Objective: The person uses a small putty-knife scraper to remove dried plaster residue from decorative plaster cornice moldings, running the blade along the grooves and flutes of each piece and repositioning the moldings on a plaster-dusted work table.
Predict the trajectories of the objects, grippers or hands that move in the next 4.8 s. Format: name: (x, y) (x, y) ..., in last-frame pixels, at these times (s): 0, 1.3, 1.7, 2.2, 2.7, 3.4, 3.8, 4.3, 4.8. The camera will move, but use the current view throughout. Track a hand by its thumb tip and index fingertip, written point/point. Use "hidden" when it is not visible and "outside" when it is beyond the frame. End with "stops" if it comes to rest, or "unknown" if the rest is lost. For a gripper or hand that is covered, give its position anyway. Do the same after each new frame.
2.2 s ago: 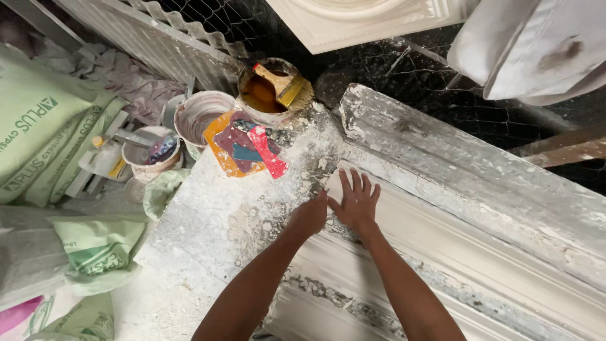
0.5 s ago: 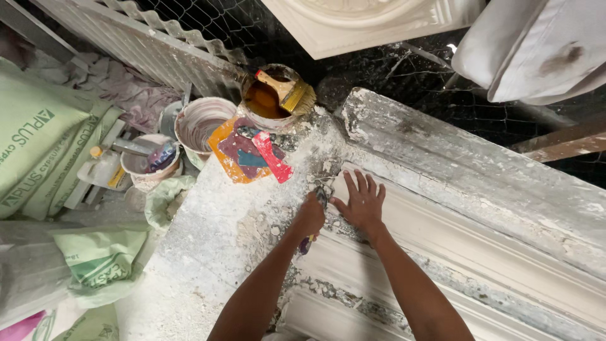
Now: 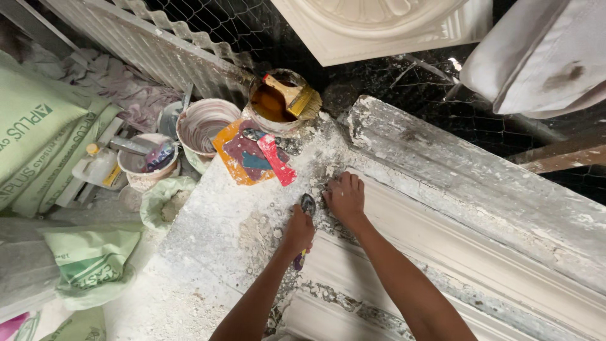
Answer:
small putty-knife scraper with purple handle: (306, 218) (323, 196) (329, 177) (330, 195) (333, 186) (327, 210) (334, 200) (332, 210) (335, 192)
left hand: (309, 213)/(305, 215) (325, 205)/(322, 202) (328, 189)/(327, 186) (329, 207)/(329, 199) (329, 199)/(328, 191) (329, 219)/(327, 215) (338, 211)/(336, 206) (329, 216)/(326, 212) (335, 192)/(332, 189)
right hand: (322, 193)/(327, 185) (340, 169)/(340, 178) (349, 161)/(351, 164) (347, 185)/(353, 185) (348, 170)/(351, 169) (348, 195)/(353, 194) (353, 185)/(356, 184) (349, 198)/(352, 195) (351, 183)/(353, 182)

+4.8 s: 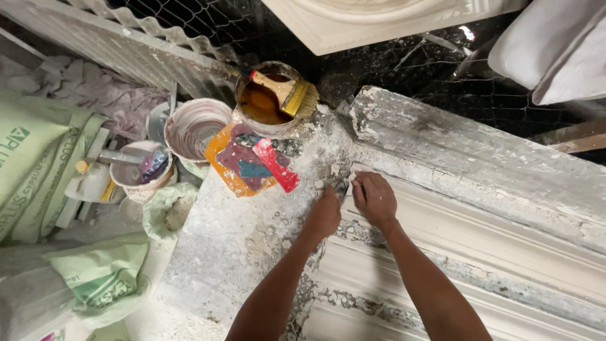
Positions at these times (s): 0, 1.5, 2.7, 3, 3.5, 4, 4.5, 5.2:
small putty-knife scraper with purple handle: (338, 191) (346, 196) (342, 198) (354, 188) (350, 195) (356, 194) (357, 196) (350, 194)
left hand: (338, 192)/(335, 187) (336, 210)/(336, 201) (339, 210)/(339, 205) (349, 201)/(348, 197) (352, 206)/(350, 205) (353, 205)/(350, 201) (355, 206)/(354, 205) (343, 206)/(338, 198)
right hand: (355, 181)/(357, 179) (368, 174)/(370, 175) (363, 183)/(363, 179) (369, 175)/(369, 173) (372, 189)/(371, 185) (374, 181)/(373, 179) (373, 189)/(373, 184) (374, 191)/(379, 194)

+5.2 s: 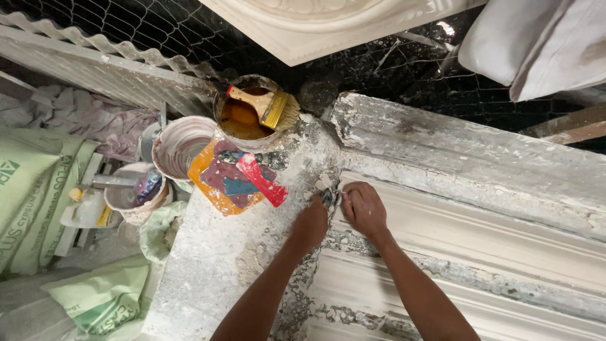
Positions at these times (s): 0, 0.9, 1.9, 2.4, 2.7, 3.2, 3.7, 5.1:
small putty-knife scraper with purple handle: (327, 199) hidden (340, 175) (322, 193) (343, 243) (486, 245) (509, 211) (450, 202)
left hand: (321, 211)/(316, 204) (346, 182)/(344, 176) (365, 161)/(359, 160) (328, 188)/(322, 187) (346, 233)/(339, 233) (485, 245)/(480, 242) (485, 213)/(482, 208) (421, 205)/(418, 202)
right hand: (346, 195)/(350, 197) (363, 188)/(361, 182) (361, 184)/(363, 177) (363, 192)/(361, 183) (393, 223)/(390, 211) (510, 274)/(501, 244) (519, 219)/(499, 205) (452, 208)/(437, 197)

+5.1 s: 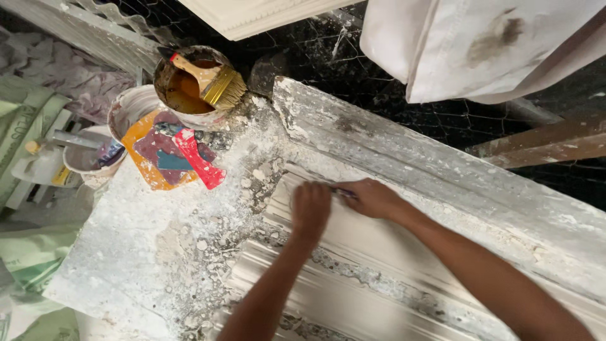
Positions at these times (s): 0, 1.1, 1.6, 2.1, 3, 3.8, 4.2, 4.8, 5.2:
small putty-knife scraper with purple handle: (341, 192) (333, 210) (392, 231) (527, 296) outside outside outside outside outside
left hand: (318, 193)/(315, 189) (312, 208)/(331, 201) (371, 221)/(387, 223) (509, 283)/(503, 280) outside outside outside outside outside
right hand: (340, 198)/(331, 186) (480, 314)/(535, 326) (486, 319)/(540, 329) (498, 322)/(553, 333) outside outside outside outside outside

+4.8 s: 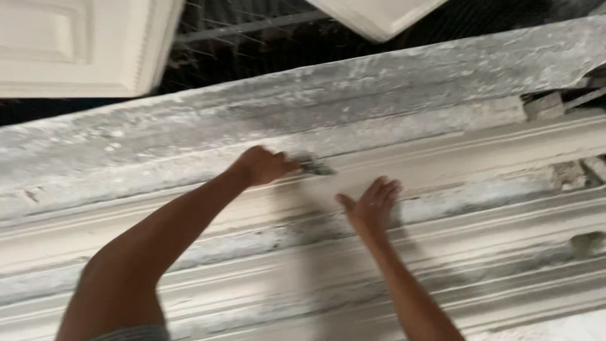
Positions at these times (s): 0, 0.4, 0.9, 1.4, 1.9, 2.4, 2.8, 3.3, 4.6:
small putty-knife scraper with purple handle: (307, 167) (329, 157) (387, 148) (412, 141) (415, 137) (444, 133) (443, 134) (512, 120) (561, 109)
left hand: (280, 171)/(296, 164) (304, 163)/(322, 153) (368, 149)/(376, 143) (386, 143)/(397, 138) (396, 139)/(409, 130) (425, 132)/(436, 123) (429, 137)/(441, 127) (496, 122)/(500, 114) (548, 112)/(545, 106)
right hand: (340, 198)/(386, 179) (476, 167)/(511, 139) (487, 169)/(533, 144) (482, 170)/(530, 145) (483, 165)/(529, 139) (581, 150)/(598, 133) (564, 144)/(590, 127) (567, 143)/(597, 125) (568, 142)/outside

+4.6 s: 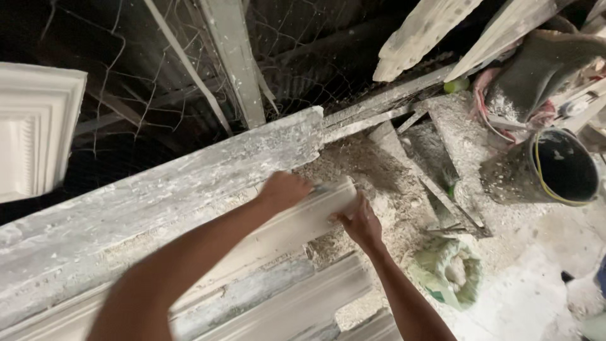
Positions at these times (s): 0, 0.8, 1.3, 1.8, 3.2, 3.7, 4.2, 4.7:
small putty-knife scraper with purple handle: (316, 189) (321, 188) (305, 238) (387, 248) (388, 233) (372, 233) (395, 230) (388, 239)
left hand: (304, 195)/(306, 187) (309, 185)/(311, 179) (300, 242)/(298, 233) (298, 233)/(287, 214) (291, 217)/(280, 201) stops
right hand: (334, 215)/(362, 188) (333, 217)/(358, 190) (312, 236)/(321, 218) (393, 265)/(390, 253) (394, 240)/(387, 232) (385, 243)/(382, 234) (400, 243)/(397, 233) (390, 247)/(385, 236)

